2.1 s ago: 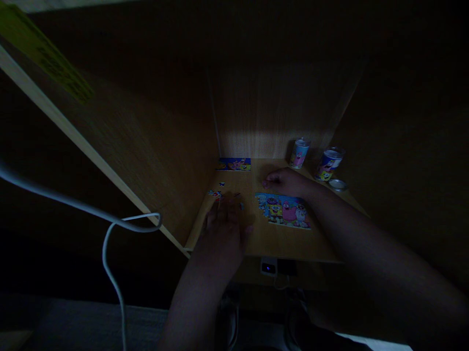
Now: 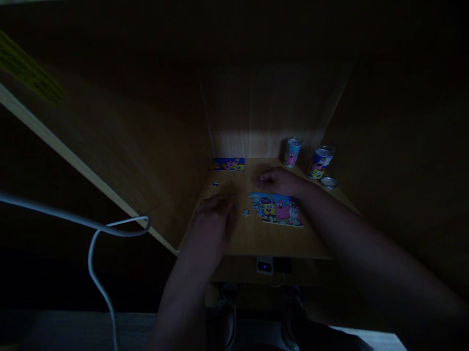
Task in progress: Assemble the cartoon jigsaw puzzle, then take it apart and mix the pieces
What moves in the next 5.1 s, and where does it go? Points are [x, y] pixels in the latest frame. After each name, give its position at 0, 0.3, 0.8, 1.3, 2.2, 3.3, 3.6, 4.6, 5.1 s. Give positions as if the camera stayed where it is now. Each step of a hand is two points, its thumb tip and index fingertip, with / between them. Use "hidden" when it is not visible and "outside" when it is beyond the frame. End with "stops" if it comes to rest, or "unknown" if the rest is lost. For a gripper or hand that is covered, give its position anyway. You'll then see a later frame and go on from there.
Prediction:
light blue jigsaw piece: [245, 213] [245, 213] [245, 213] [245, 213] [245, 213] [252, 216] [253, 216] [258, 217] [260, 217]
left hand: [227, 216]/[233, 208] [197, 227]/[217, 211] [227, 220]/[229, 224] [197, 237]/[210, 221] [213, 220]/[216, 211] [250, 220]/[251, 217] [251, 221]/[252, 219] [256, 221]/[258, 218] [259, 221]/[261, 219]

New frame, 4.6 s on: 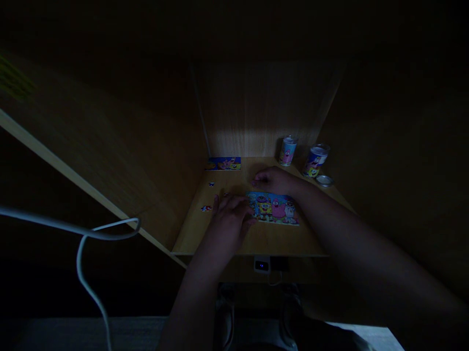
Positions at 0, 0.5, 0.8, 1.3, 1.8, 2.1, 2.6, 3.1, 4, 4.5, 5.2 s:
multicolored jigsaw piece: hidden hidden hidden hidden hidden [227, 205] [227, 205] [227, 205] [228, 205] [228, 206] [242, 200]
left hand: [252, 221]/[254, 217] [255, 221]/[257, 219] [257, 221]/[259, 223] [231, 211]/[228, 198] [214, 216]/[226, 204] [205, 218]/[217, 208] [212, 209]/[222, 204] [221, 209]/[230, 198] [227, 207]/[225, 210] [226, 207]/[227, 209] [242, 203]/[241, 200]

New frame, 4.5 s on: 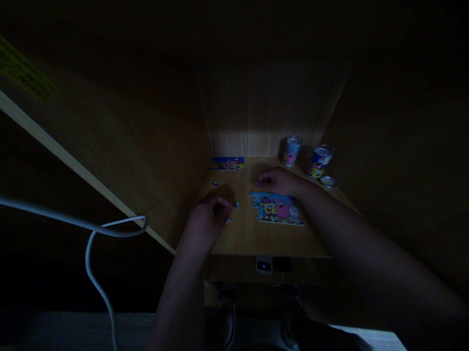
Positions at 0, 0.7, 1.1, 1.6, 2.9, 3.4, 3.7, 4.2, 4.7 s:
multicolored jigsaw piece: [232, 206] [245, 200] [247, 200] [248, 200] [254, 207] stops
left hand: [229, 207]/[230, 209] [246, 202]/[245, 200] [247, 205]/[248, 200] [248, 204]/[247, 202] [252, 214]/[256, 213] [252, 214]/[252, 215] [250, 213]/[262, 213] [245, 216]/[261, 213] [253, 216]/[261, 219]

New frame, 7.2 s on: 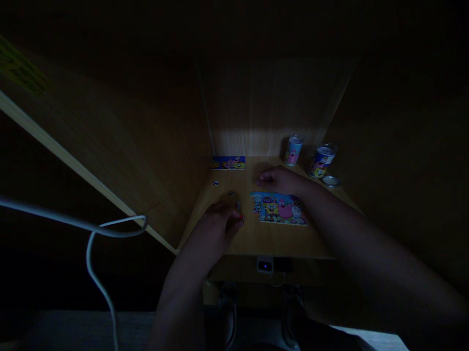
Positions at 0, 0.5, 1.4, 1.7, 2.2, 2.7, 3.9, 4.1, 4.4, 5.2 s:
red and blue jigsaw piece: [241, 217] [256, 216] [257, 216] [257, 216] [260, 217] [260, 217] [256, 216] stops
left hand: [239, 223]/[241, 222] [253, 220]/[256, 219] [251, 218]/[263, 219] [251, 221]/[261, 221] [256, 223]/[263, 219] [255, 222]/[263, 220] [220, 209]/[228, 207] [223, 207]/[231, 199] [231, 205]/[238, 199] [223, 204]/[233, 200]
right hand: [256, 185]/[265, 189] [256, 185]/[265, 189] [256, 184]/[265, 189] [256, 185]/[264, 189] [256, 184]/[264, 189] [256, 184]/[265, 189] [265, 202]/[262, 194] stops

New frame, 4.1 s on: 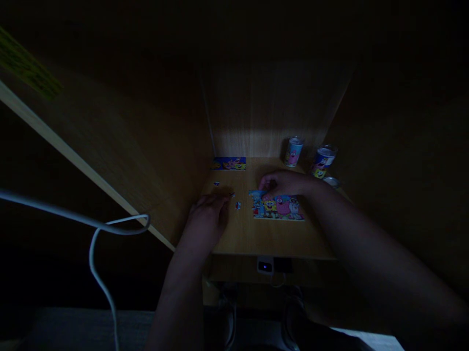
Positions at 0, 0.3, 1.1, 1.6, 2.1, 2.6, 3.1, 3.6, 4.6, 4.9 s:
red patterned jigsaw piece: hidden hidden hidden hidden [226, 210] [228, 214] [244, 216] stops
blue and white jigsaw piece: [238, 206] [238, 206] [238, 206] [238, 206] [238, 206] [238, 206] [238, 206] [230, 197] stops
left hand: [224, 207]/[231, 199] [231, 205]/[238, 199] [224, 204]/[233, 200] [225, 202]/[231, 192] [215, 205]/[225, 195] [220, 216]/[227, 218] [240, 218]/[243, 221] [218, 216]/[230, 202] [224, 197]/[225, 188] [219, 203]/[222, 192]

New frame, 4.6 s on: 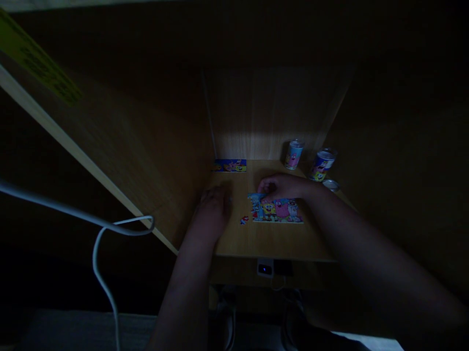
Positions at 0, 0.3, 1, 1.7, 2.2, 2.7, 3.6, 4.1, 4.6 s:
dark blue jigsaw piece: hidden hidden hidden [233, 230] [238, 231] [240, 230] [243, 229] [246, 219] [251, 216]
left hand: [226, 199]/[226, 190] [220, 204]/[224, 193] [204, 234]/[216, 230] [226, 225]/[238, 227] [236, 236]/[231, 241] [234, 231]/[240, 233] [240, 231]/[245, 227] [245, 222]/[245, 221] [247, 220]/[249, 218]

